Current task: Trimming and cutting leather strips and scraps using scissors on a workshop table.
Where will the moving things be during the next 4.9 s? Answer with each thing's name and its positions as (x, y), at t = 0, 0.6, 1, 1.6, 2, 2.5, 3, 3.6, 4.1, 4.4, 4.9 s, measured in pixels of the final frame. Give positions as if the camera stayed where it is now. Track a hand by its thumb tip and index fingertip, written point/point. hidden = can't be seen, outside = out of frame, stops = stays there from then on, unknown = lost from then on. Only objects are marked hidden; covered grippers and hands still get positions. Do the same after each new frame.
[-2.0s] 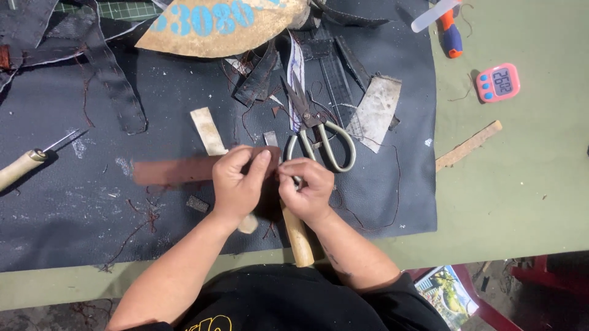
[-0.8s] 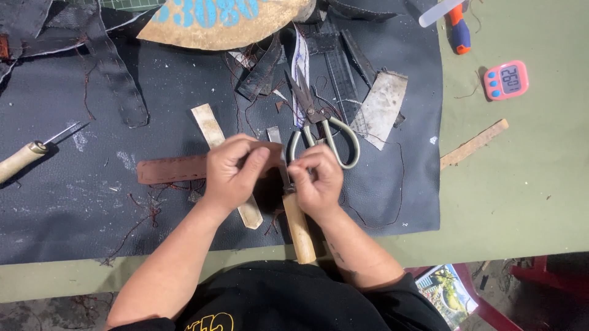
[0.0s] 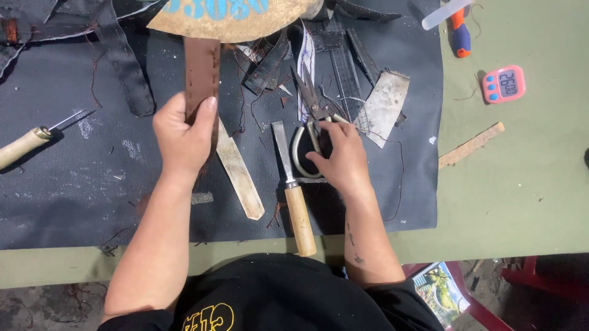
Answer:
brown leather strip: (202, 97) (200, 92) (214, 105) (215, 108) (217, 107) (235, 110) (236, 108) (243, 111) (241, 110) (234, 109) (221, 100)
large metal scissors: (319, 118) (271, 184) (274, 179) (273, 180) (271, 179) (274, 185) (275, 185) (275, 181) (283, 178) (269, 181) (273, 176)
left hand: (212, 101)/(213, 113) (202, 104)/(208, 106) (210, 110)/(215, 116) (211, 110)/(216, 117) (209, 109)/(218, 120) (230, 122)/(234, 142) (229, 122)/(231, 146) (240, 125)/(237, 143) (232, 115)/(238, 128) (221, 112)/(229, 123) (212, 108)/(221, 120)
right hand: (311, 153)/(323, 124) (266, 211)/(250, 170) (283, 207)/(256, 172) (282, 209)/(255, 176) (283, 208)/(254, 177) (292, 219)/(257, 180) (289, 219)/(258, 184) (309, 226)/(259, 185) (311, 225)/(265, 156) (270, 232)/(244, 182) (315, 228)/(261, 156)

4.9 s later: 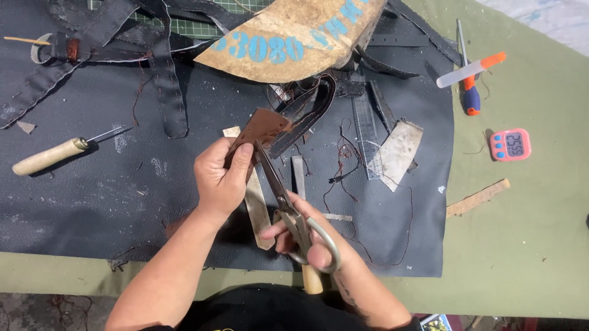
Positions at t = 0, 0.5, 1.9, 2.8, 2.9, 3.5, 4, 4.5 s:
brown leather strip: (254, 136) (256, 135) (306, 176) (276, 148) (279, 147) (279, 146) (271, 140) (275, 142)
large metal scissors: (291, 211) (350, 179) (338, 161) stops
wooden-handled awl: (64, 151) (64, 151) (64, 151) (64, 151) (64, 151) (64, 143) (325, 163) (307, 173)
left hand: (245, 143)/(251, 154) (254, 149)/(256, 153) (295, 181)/(302, 176) (272, 154)/(269, 140) (271, 153)/(273, 142) (271, 144)/(274, 140) (259, 140)/(263, 129) (266, 141)/(269, 130)
right hand: (331, 271)/(282, 190) (325, 190)/(345, 157) (321, 181)/(327, 176) (113, 211)/(112, 179) (65, 185)/(54, 149) outside (316, 196)/(328, 165) (301, 188)/(304, 169)

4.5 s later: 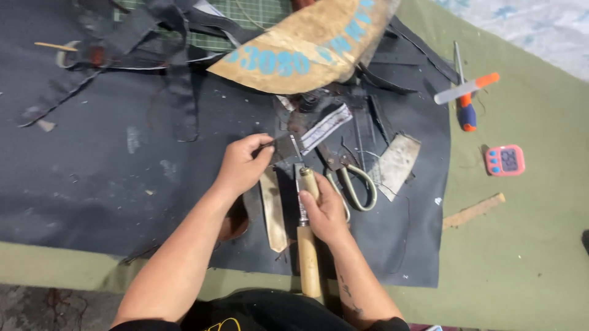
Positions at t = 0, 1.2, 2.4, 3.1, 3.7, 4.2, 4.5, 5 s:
brown leather strip: (279, 149) (288, 159) (306, 182) (308, 185) (305, 183) (303, 203) (298, 178) (299, 182)
wooden-handled awl: (308, 180) (364, 191) (355, 190) (342, 188) (333, 190) (342, 197) (348, 191) (360, 187)
left hand: (270, 147)/(273, 137) (285, 160)/(290, 153) (299, 177)/(305, 170) (303, 181)/(308, 177) (303, 174)/(310, 174) (306, 183)/(318, 195) (307, 181)/(305, 170) (300, 187)/(298, 183)
right hand: (302, 193)/(305, 175) (334, 189)/(333, 197) (337, 179)/(337, 174) (328, 179)/(330, 172) (320, 183)/(325, 177) (327, 185)/(327, 191) (329, 184)/(331, 179) (344, 176)/(341, 174)

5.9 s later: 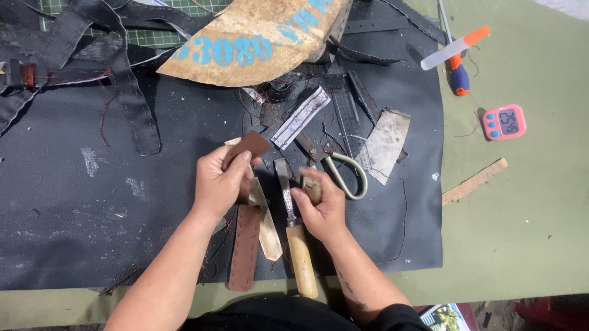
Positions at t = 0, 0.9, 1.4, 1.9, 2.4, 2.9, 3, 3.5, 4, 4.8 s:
brown leather strip: (246, 179) (264, 192) (264, 189) (271, 190) (274, 196) (279, 195) (265, 192) (275, 198) (277, 196) (266, 189)
wooden-handled awl: (312, 187) (320, 177) (333, 187) (330, 175) (324, 182) (318, 182) (342, 179) (317, 182) (316, 182) (355, 171)
left hand: (250, 153)/(256, 158) (272, 169)/(281, 174) (269, 168)/(275, 167) (277, 182)/(286, 181) (288, 185)/(283, 201) (279, 180)/(278, 193) (274, 177)/(274, 192) (278, 184)/(284, 183) (278, 184)/(282, 174) (276, 179)/(274, 190)
right hand: (295, 191)/(298, 175) (298, 173)/(298, 173) (312, 173)/(312, 180) (302, 175)/(307, 167) (302, 178)/(304, 181) (300, 180)/(299, 186) (318, 174)/(315, 180) (296, 178)/(300, 177) (296, 181)/(303, 187) (335, 162)/(334, 170)

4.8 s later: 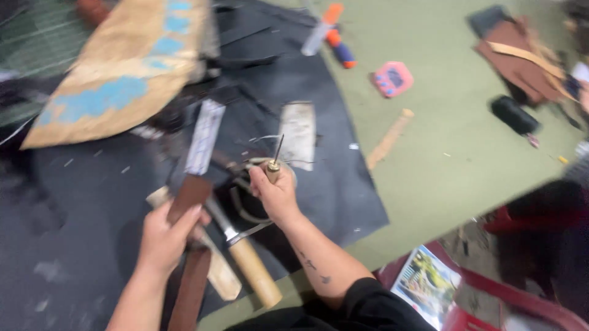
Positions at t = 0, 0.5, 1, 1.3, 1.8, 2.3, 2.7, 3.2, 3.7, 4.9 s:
brown leather strip: (190, 221) (161, 230) (151, 230) (149, 230) (149, 227) (166, 229) (185, 225) (190, 229) (186, 229) (148, 200)
wooden-handled awl: (273, 170) (200, 210) (199, 212) (197, 214) (196, 215) (246, 195) (240, 204) (232, 205) (245, 194) (220, 199)
left hand: (197, 207)/(200, 218) (153, 193)/(157, 194) (147, 194)/(151, 189) (145, 195)/(149, 189) (151, 195)/(152, 196) (171, 200)/(173, 198) (192, 201)/(198, 205) (189, 205)/(197, 230) (181, 202)/(196, 219) (151, 195)/(166, 197)
right hand: (251, 169)/(254, 176) (204, 218)/(192, 196) (200, 220)/(190, 197) (197, 221)/(187, 197) (196, 220)/(186, 197) (228, 202)/(226, 194) (212, 211)/(214, 197) (207, 205)/(209, 203) (219, 203)/(222, 204) (220, 206)/(212, 183)

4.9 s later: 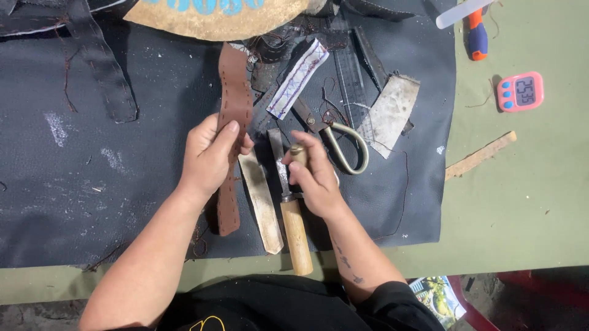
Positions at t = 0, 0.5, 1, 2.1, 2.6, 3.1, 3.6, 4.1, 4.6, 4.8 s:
brown leather strip: (233, 129) (233, 124) (237, 124) (232, 124) (221, 114) (236, 121) (237, 121) (241, 123) (244, 125) (256, 132)
wooden-handled awl: (298, 154) (279, 163) (279, 166) (278, 173) (281, 169) (281, 167) (279, 167) (277, 171) (279, 168) (281, 169)
left hand: (238, 125)/(250, 132) (230, 125)/(242, 124) (230, 123)/(241, 130) (233, 126)/(235, 128) (228, 124)/(229, 131) (231, 124)/(240, 137) (236, 119)/(244, 134) (236, 121)/(243, 135) (237, 124)/(247, 132) (252, 130)/(261, 143)
right hand: (297, 162)/(296, 135) (279, 172)/(272, 148) (280, 173)/(273, 150) (281, 179)/(270, 159) (280, 178)/(276, 151) (280, 174)/(275, 153) (279, 173)/(274, 153) (280, 176)/(272, 159) (280, 174)/(274, 156) (284, 174)/(277, 156)

